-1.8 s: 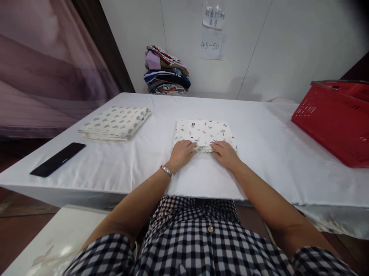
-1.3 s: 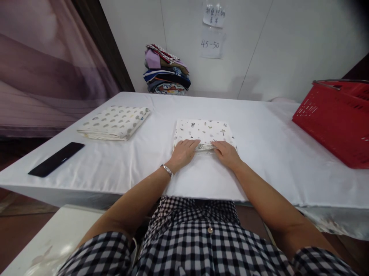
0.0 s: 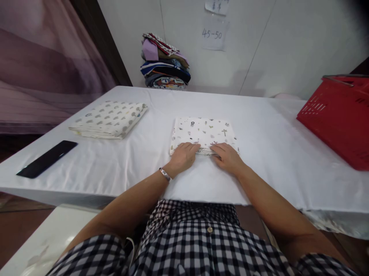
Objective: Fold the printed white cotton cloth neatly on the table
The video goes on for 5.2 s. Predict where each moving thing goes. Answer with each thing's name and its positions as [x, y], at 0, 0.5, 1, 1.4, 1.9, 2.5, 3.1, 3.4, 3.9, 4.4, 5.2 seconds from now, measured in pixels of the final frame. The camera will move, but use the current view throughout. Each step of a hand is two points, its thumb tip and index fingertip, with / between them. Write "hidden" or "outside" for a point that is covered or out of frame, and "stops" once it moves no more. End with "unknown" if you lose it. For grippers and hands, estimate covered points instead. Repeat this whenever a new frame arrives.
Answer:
left hand: [192, 153]/[199, 147] [195, 153]/[200, 150] [193, 154]/[197, 153] [189, 154]/[191, 154] [172, 143]/[172, 147] [176, 136]/[175, 138] [176, 127]/[173, 132] [180, 121]/[176, 126] [178, 119]/[176, 123] [178, 118]/[175, 124] [179, 138]/[171, 142]
right hand: [215, 156]/[209, 149] [216, 153]/[210, 148] [216, 156]/[210, 149] [201, 162]/[195, 151] [201, 163]/[196, 152] [180, 162]/[178, 150] stops

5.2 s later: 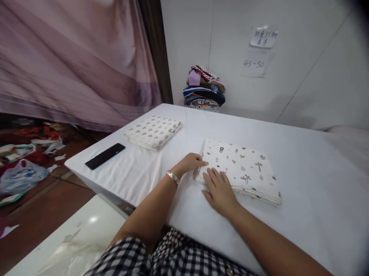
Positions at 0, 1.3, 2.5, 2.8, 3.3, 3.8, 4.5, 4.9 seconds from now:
left hand: [209, 163]/[199, 165] [200, 171]/[196, 177] [201, 178]/[198, 180] [198, 176]/[197, 180] [200, 171]/[195, 179] [200, 171]/[196, 177] stops
right hand: [205, 189]/[203, 174] [203, 175]/[202, 176] [205, 174]/[201, 174] [203, 176]/[201, 175] [202, 177]/[200, 179] [245, 194]/[238, 187] [280, 191]/[281, 202] [277, 201]/[277, 191]

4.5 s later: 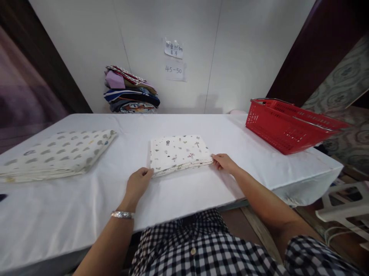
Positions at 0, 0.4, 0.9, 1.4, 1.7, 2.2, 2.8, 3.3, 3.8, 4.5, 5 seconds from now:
white cloth with small animal and tree prints: [179, 153] [179, 154] [179, 154] [180, 154] [180, 153] [180, 152] [180, 152] [179, 153] [179, 152] [195, 147] [196, 140]
left hand: [152, 170]/[151, 177] [153, 170]/[151, 176] [153, 170]/[151, 177] [153, 171]/[151, 175] [160, 168]/[161, 162] [176, 167]/[177, 166] [176, 166]/[177, 168] [173, 171]/[175, 173] [157, 159]/[157, 157] [188, 163]/[185, 160] [170, 151]/[172, 148]
right hand: [211, 155]/[214, 162] [211, 163]/[210, 157] [213, 160]/[210, 159] [213, 161]/[211, 159] [212, 161]/[208, 156] [207, 160]/[203, 161] [209, 161]/[204, 161] [203, 159]/[201, 161] [193, 161]/[190, 155] [206, 133]/[205, 124] [187, 149]/[184, 150]

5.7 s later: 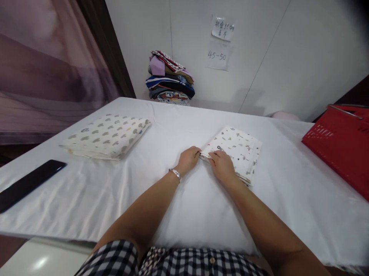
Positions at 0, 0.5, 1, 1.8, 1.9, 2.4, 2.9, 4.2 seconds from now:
white cloth with small animal and tree prints: [234, 153] [234, 152] [234, 153] [233, 151] [233, 151] [233, 152] [232, 149] [223, 155]
left hand: [198, 153]/[203, 153] [202, 155]/[206, 153] [202, 154]/[207, 153] [202, 153]/[205, 155] [202, 153]/[205, 155] [202, 157]/[207, 151] [201, 154]/[205, 150] [209, 165]/[211, 161]
right hand: [210, 158]/[209, 156] [211, 159]/[209, 156] [213, 157]/[210, 158] [215, 155]/[211, 156] [214, 155]/[211, 157] [212, 157]/[210, 159] [218, 164]/[216, 157] [249, 165]/[244, 162]

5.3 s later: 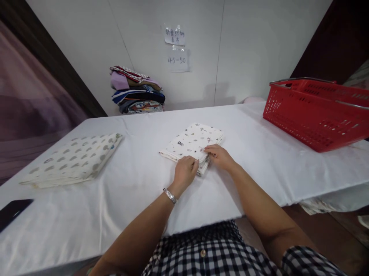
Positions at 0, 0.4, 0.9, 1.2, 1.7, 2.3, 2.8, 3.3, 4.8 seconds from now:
left hand: [197, 161]/[197, 168] [197, 161]/[198, 168] [195, 160]/[196, 169] [194, 160]/[196, 169] [195, 159]/[197, 167] [199, 165]/[200, 164] [199, 166]/[201, 165] [201, 168]/[203, 168] [203, 172]/[204, 170]
right hand: [211, 155]/[203, 152] [204, 163]/[199, 161] [201, 164]/[199, 165] [200, 165]/[200, 167] [200, 165]/[198, 168] [203, 162]/[200, 164] [207, 162]/[203, 163] [207, 170]/[204, 172] [210, 174]/[204, 173]

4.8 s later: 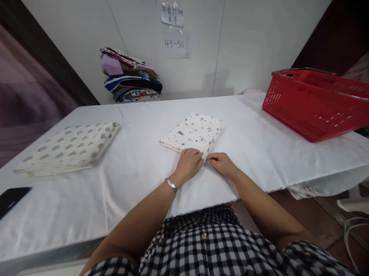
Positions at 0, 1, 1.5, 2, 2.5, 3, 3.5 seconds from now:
left hand: [203, 160]/[204, 158] [202, 157]/[202, 158] [201, 158]/[202, 158] [201, 157]/[203, 156] [198, 160]/[202, 153] [196, 159]/[200, 156] [195, 157]/[199, 156]
right hand: [210, 162]/[204, 161] [208, 162]/[206, 163] [206, 160]/[206, 161] [204, 159]/[204, 161] [201, 158]/[204, 162] [202, 161]/[205, 168] [225, 132]/[224, 132]

